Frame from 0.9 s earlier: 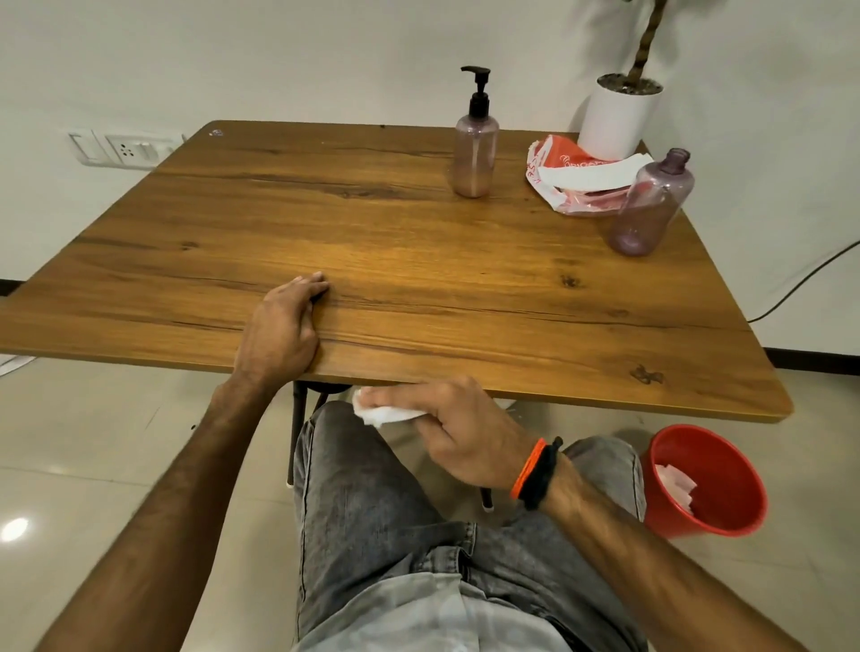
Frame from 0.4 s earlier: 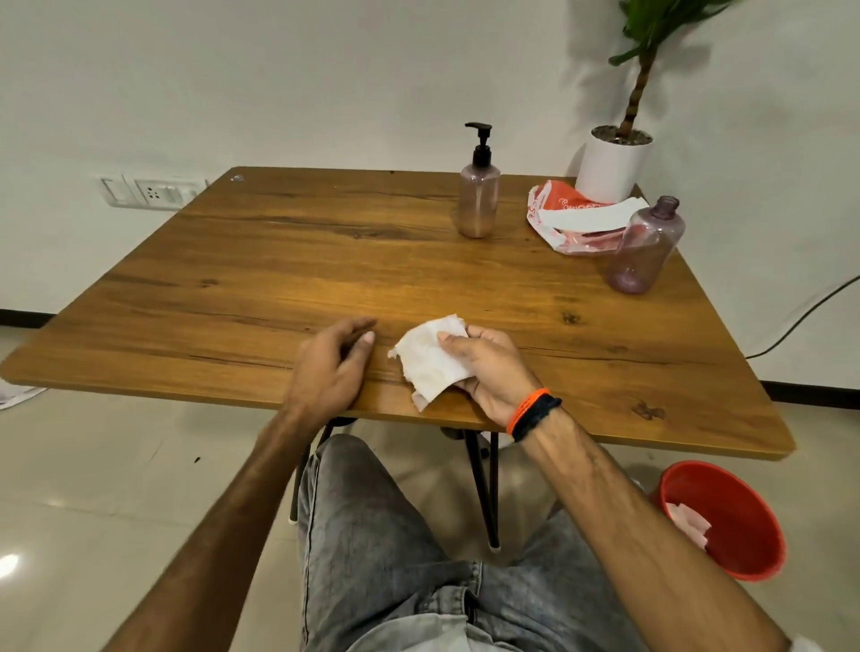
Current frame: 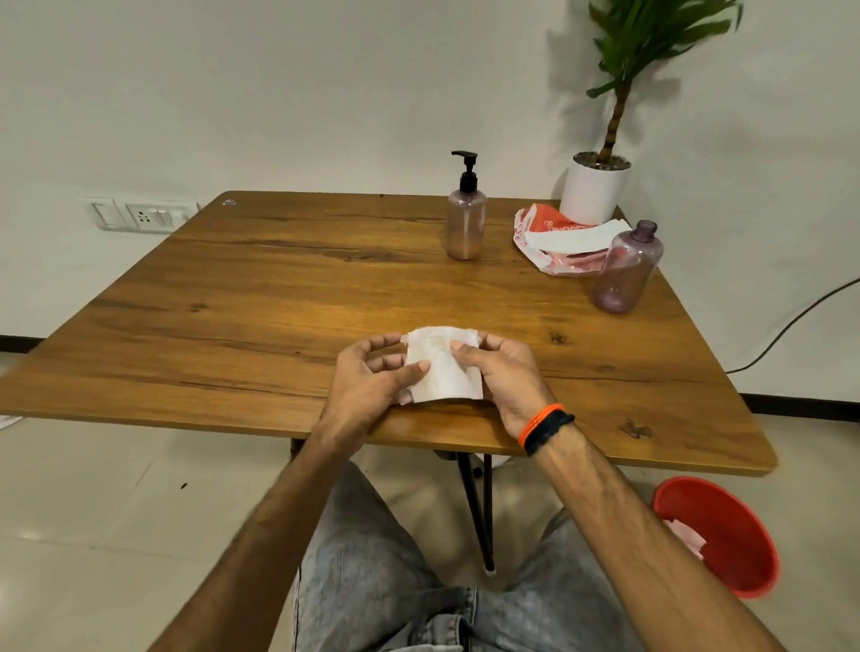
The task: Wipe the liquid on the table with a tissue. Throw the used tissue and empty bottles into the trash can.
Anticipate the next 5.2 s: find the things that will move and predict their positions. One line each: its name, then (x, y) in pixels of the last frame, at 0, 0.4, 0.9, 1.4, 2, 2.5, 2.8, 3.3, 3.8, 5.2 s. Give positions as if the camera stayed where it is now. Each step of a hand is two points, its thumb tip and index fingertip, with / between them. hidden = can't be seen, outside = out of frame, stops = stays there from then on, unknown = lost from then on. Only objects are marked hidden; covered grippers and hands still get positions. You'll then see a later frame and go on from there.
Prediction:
white used tissue: (442, 363) (469, 356) (561, 346) (695, 361) (769, 487) (733, 506) (733, 506) hidden hidden hidden
purple plastic bottle without cap: (628, 270) (628, 270) (628, 270) (628, 270) (628, 270) (628, 270) (628, 270) (628, 270) (639, 265) (759, 474)
left hand: (429, 364)/(402, 339) (457, 357)/(444, 341) (559, 332)/(564, 328) (718, 324)/(725, 305) (811, 456)/(809, 460) (816, 456)/(792, 462) (821, 402)/(828, 383) (635, 294)/(627, 287) (660, 246)/(644, 234) (752, 482)/(735, 481)
right hand: (451, 348)/(447, 340) (496, 358)/(497, 341) (593, 341)/(589, 321) (728, 319)/(742, 311) (818, 468)/(819, 459) (821, 511)/(813, 502) (848, 427)/(847, 414) (701, 308)/(692, 292) (651, 277)/(652, 255) (783, 521)/(785, 523)

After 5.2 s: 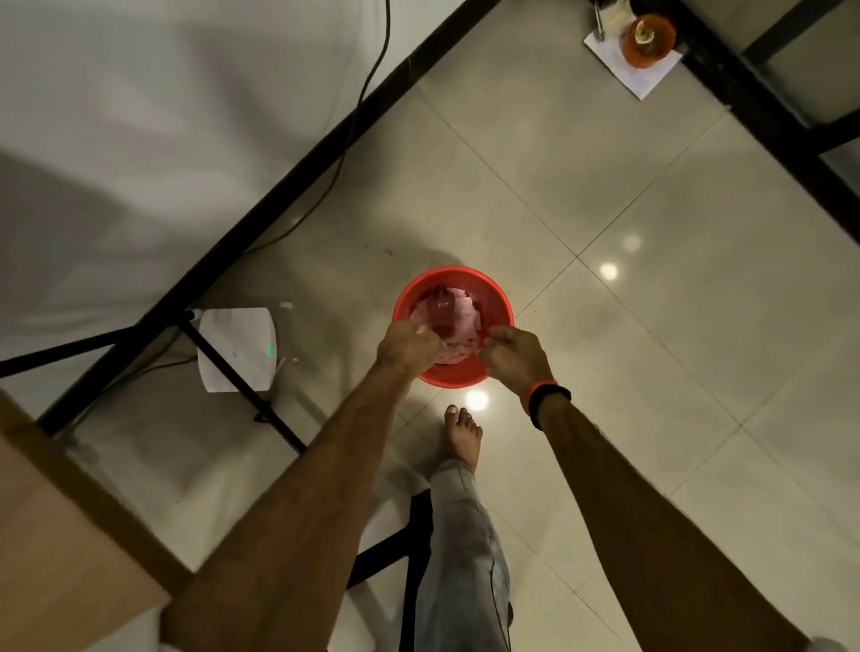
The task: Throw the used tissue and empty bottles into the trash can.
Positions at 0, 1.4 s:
left hand: (435, 347)/(426, 335) outside
right hand: (479, 358)/(485, 335) outside

